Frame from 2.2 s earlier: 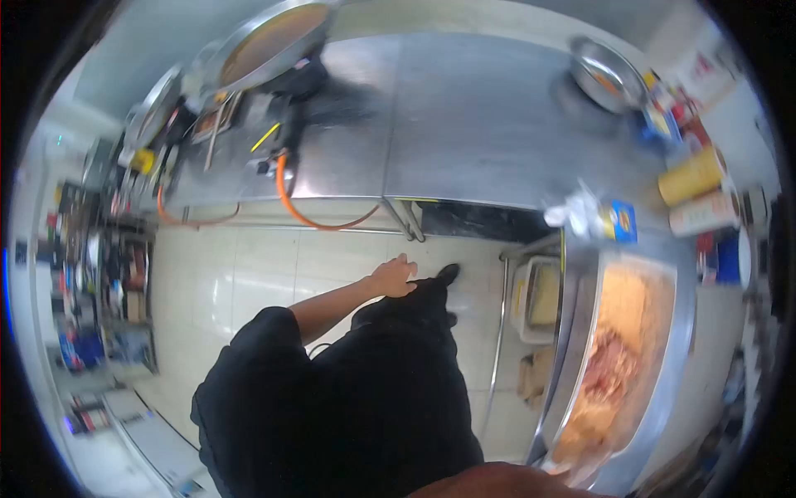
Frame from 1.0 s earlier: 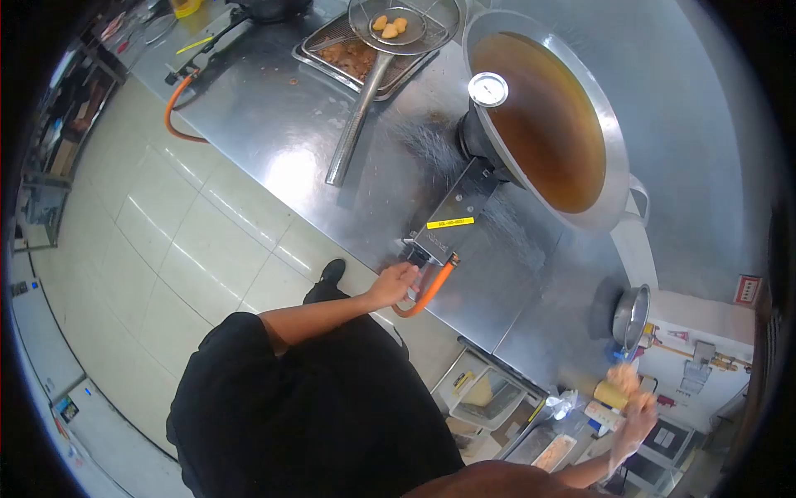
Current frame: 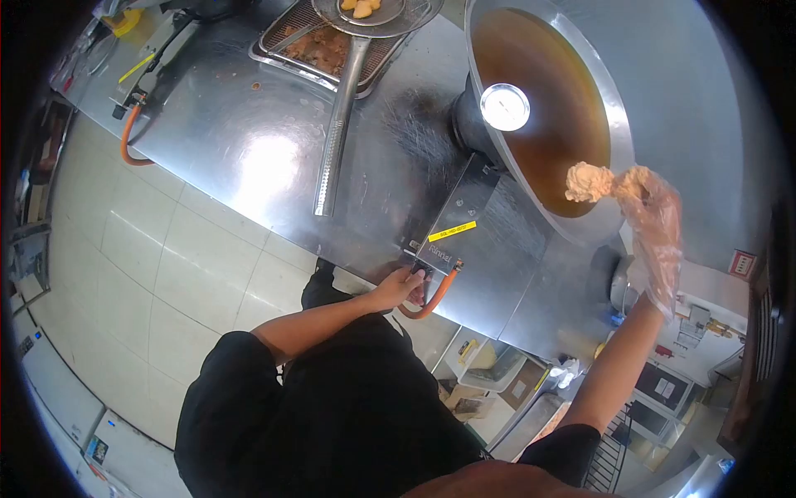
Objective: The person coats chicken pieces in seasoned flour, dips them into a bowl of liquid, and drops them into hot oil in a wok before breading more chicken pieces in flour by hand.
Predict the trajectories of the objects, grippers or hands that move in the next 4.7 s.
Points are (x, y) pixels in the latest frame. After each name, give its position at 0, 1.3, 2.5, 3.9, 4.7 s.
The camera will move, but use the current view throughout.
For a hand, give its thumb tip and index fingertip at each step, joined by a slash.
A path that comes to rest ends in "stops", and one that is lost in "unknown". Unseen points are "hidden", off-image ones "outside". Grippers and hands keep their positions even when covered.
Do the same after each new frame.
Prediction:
breaded chicken drumstick: (595, 183) (556, 150) hidden hidden hidden
small wire skimmer: (369, 7) (369, 7) (369, 7) (548, 55) outside
bunch of small golden nuggets: (361, 6) (361, 6) (361, 6) (510, 31) hidden
left hand: (422, 273)/(426, 280) (314, 243)/(318, 243) (303, 23)/(313, 29) (518, 60)/(497, 61) outside
right hand: (626, 190)/(623, 182) (636, 80)/(637, 85) (644, 331)/(638, 320) (537, 395)/(536, 388) (537, 391)/(537, 386)

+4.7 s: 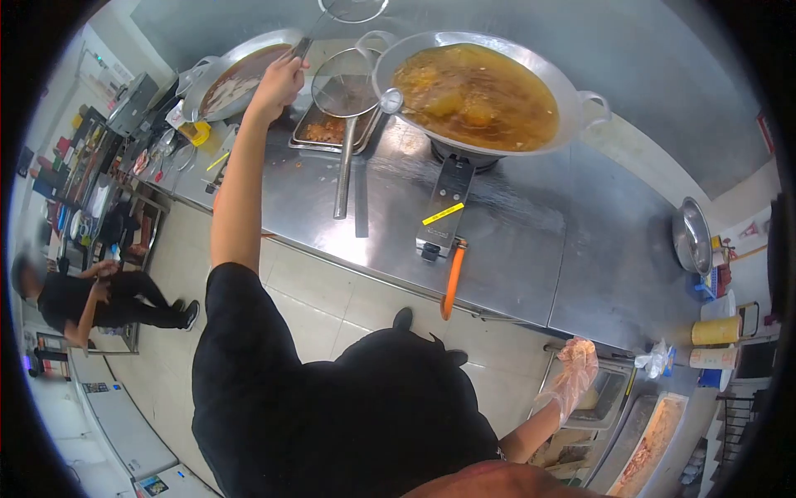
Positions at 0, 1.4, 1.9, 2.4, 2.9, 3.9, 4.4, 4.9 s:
small wire skimmer: (353, 5) (373, 103) hidden hidden hidden hidden hidden hidden
black gas burner knob: (429, 251) (429, 251) (419, 227) (415, 226) (415, 226) (529, 286) stops
clear disposable plastic glove: hidden hidden hidden hidden hidden hidden (650, 330) (682, 333)
bunch of white plastic gloves: (653, 361) (653, 361) (653, 361) (653, 361) (653, 361) (653, 361) (671, 362) (696, 402)
left hand: (298, 60)/(307, 68) (403, 246)/(400, 247) (418, 226)/(420, 228) (419, 226)/(412, 230) (425, 243)/(413, 237) (615, 300)/(614, 294) (679, 347)/(680, 344) (711, 351)/(710, 348)
right hand: (580, 344)/(579, 339) (570, 423)/(571, 416) (577, 489)/(575, 485) (622, 467)/(619, 465) (647, 467)/(644, 466) (628, 469)/(624, 470) (633, 474)/(630, 473) (632, 474)/(630, 472)

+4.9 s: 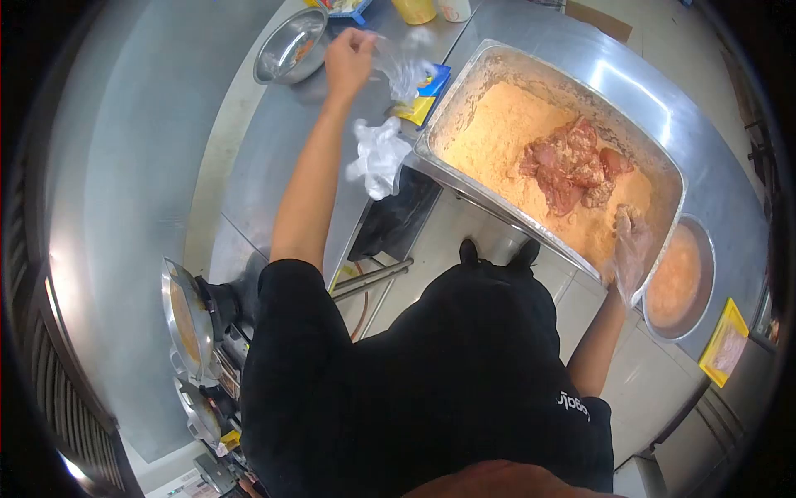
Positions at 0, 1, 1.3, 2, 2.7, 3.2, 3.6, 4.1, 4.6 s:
clear disposable plastic glove: (404, 68) (496, 40) (614, 106) (583, 65) (498, 160) (440, 222) (440, 222) (440, 222) hidden
left hand: (374, 42)/(371, 45) (484, 36)/(482, 41) (592, 56)/(585, 57) (538, 105)/(546, 96) (531, 126)/(532, 130) (554, 185)/(543, 174) (540, 198)/(546, 188) (553, 199)/(549, 191) (541, 140)/(542, 127)
right hand: (623, 215)/(621, 210) (621, 177)/(623, 162) (622, 157)/(615, 129) (606, 127)/(595, 117) (625, 162)/(624, 159) (563, 180)/(567, 170) (582, 169)/(588, 159) (559, 152)/(565, 141) (564, 179)/(571, 167)

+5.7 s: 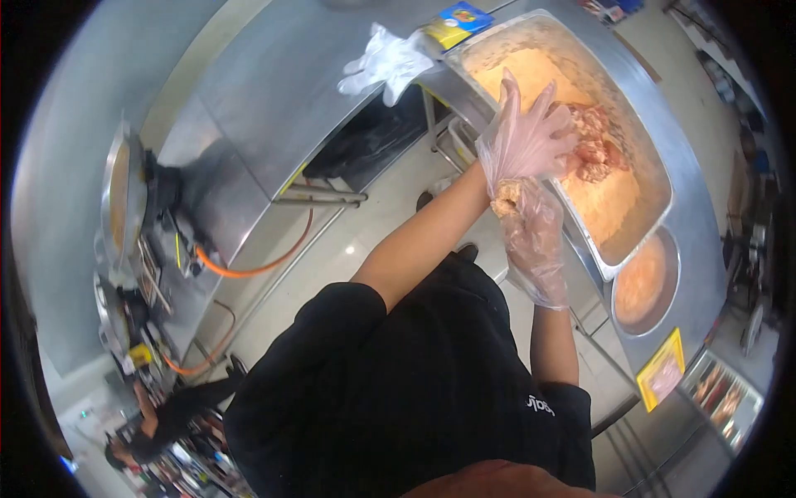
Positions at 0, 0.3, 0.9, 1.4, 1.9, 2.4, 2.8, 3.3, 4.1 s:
clear disposable plastic glove: hidden hidden (442, 188) (408, 196) (389, 34) (397, 40) (419, 42) (423, 31) hidden
bunch of white plastic gloves: (389, 61) (389, 61) (389, 61) (389, 61) (389, 61) (366, 55) (420, 65) (435, 47) (411, 42)
blue and yellow packet: (456, 25) (456, 25) (456, 25) (456, 25) (456, 25) (456, 25) (452, 20) (459, 19) (438, 17)
left hand: (495, 78)/(551, 85) (421, 136)/(454, 131) (433, 196)/(439, 184) (409, 198)/(410, 198) (381, 68)/(377, 55) (382, 58)/(393, 48) (418, 46)/(419, 52) (431, 32)/(432, 37) (402, 27)/(411, 28)
right hand: (507, 208)/(505, 191) (454, 244)/(447, 231) (519, 264)/(520, 266) (522, 300)/(522, 301) (496, 219)/(497, 217) (425, 2)/(424, 1) (474, 2)/(478, 5) (477, 6)/(482, 6) (464, 9)/(470, 9)

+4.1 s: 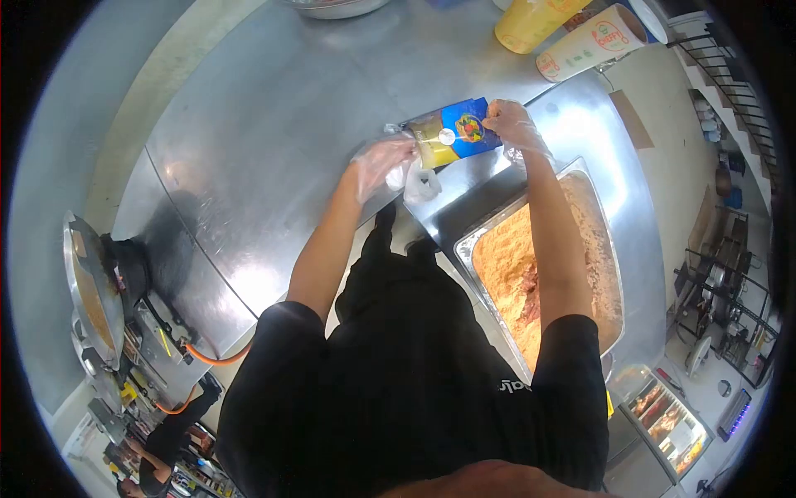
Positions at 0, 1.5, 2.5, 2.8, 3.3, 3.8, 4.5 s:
heap of raw chicken pieces: (531, 296) (531, 296) (551, 277) (549, 278) (533, 284) (550, 291) (539, 282)
left hand: (406, 143)/(415, 139) (556, 309)/(556, 281) (590, 263)/(576, 232) (596, 285)/(583, 257) (550, 264)/(528, 250) (567, 292)/(563, 285) (563, 297)/(545, 271)
right hand: (486, 120)/(494, 121) (537, 313)/(544, 301) (600, 321)/(596, 317) (601, 296)/(589, 283) (572, 322)/(562, 311) (578, 325)/(574, 302) (562, 302)/(553, 284)

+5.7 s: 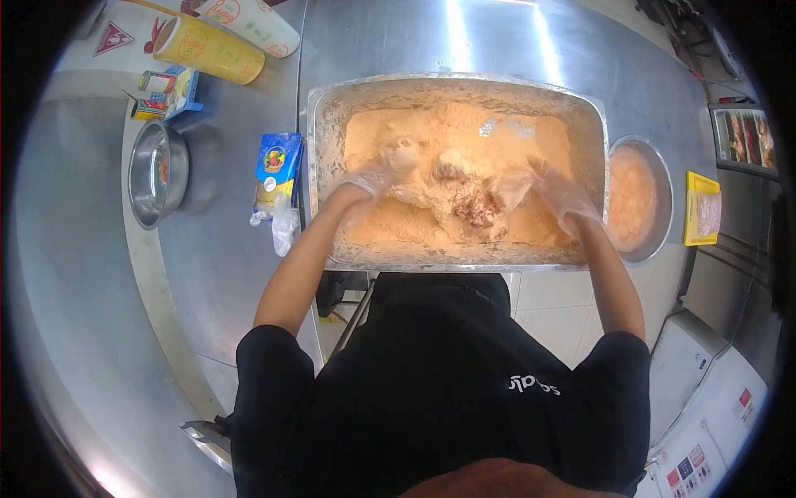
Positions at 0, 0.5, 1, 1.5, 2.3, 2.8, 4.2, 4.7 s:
heap of raw chicken pieces: (455, 187) (449, 167) (451, 164) (444, 153) (442, 170) (444, 183) (443, 169) (447, 164)
left hand: (405, 173)/(392, 161) (430, 169)/(412, 147) (420, 199)/(396, 156) (440, 178)/(422, 137) (413, 131)/(389, 137) (422, 175)/(419, 187) (443, 184)/(425, 163) (442, 116)/(406, 114)
right hand: (524, 176)/(526, 160) (464, 143)/(477, 132) (494, 188)/(492, 169) (465, 159)/(472, 134) (479, 128)/(485, 125) (472, 183)/(465, 173) (472, 183)/(486, 166) (475, 105)/(478, 111)

